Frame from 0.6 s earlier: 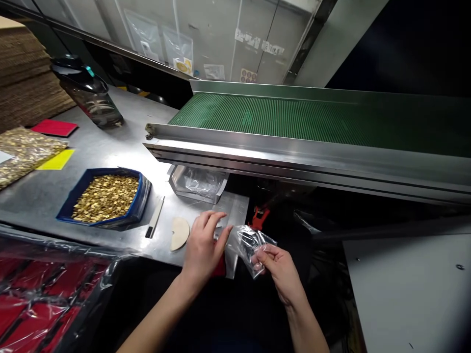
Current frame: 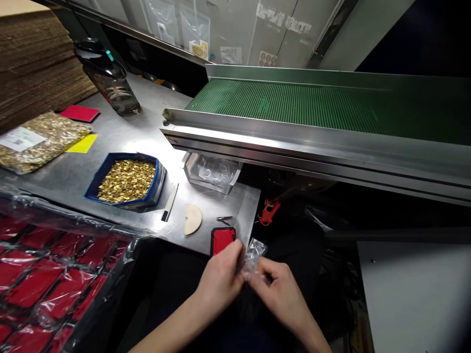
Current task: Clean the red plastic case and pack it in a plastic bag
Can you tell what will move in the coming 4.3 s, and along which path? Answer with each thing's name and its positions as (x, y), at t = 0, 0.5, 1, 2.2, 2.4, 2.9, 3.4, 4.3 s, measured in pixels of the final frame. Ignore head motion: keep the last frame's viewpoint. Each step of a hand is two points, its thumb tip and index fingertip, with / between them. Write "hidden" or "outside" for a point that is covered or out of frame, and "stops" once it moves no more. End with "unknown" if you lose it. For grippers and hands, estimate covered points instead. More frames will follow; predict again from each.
red plastic case: (223, 242) (223, 242) (223, 242) (237, 267) (235, 264) (223, 248) (222, 247) (224, 237)
small clear plastic bag: (252, 258) (212, 304) (197, 290) (231, 243) (230, 245) (226, 244) (225, 243) (227, 239)
left hand: (238, 263)/(237, 262) (197, 324)/(191, 327) (190, 282)/(182, 310) (220, 266)/(223, 266) (225, 267)/(230, 265) (215, 246)/(214, 247) (210, 242)/(212, 243) (215, 244)/(211, 250)
right hand: (252, 271)/(267, 286) (221, 296)/(226, 294) (223, 263)/(219, 271) (241, 288)/(237, 285) (235, 279)/(234, 279) (236, 250)/(244, 247) (243, 241)/(241, 243) (237, 249)/(242, 253)

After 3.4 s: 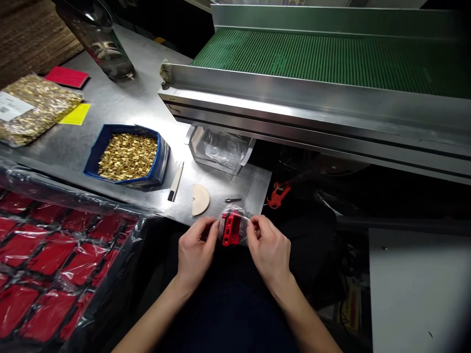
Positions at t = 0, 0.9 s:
red plastic case: (231, 229) (234, 219)
right hand: (252, 223)/(250, 225) (246, 231)/(251, 234)

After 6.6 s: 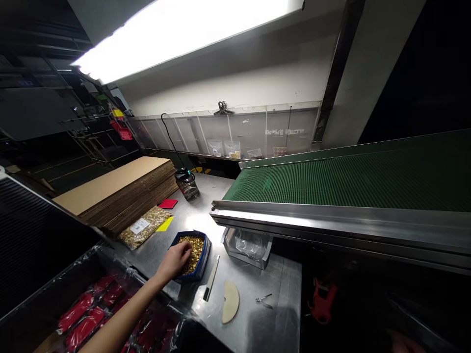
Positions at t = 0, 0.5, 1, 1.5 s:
left hand: (191, 248)/(192, 251) (197, 250)/(197, 253) (207, 253)/(210, 257) (315, 333)/(319, 346)

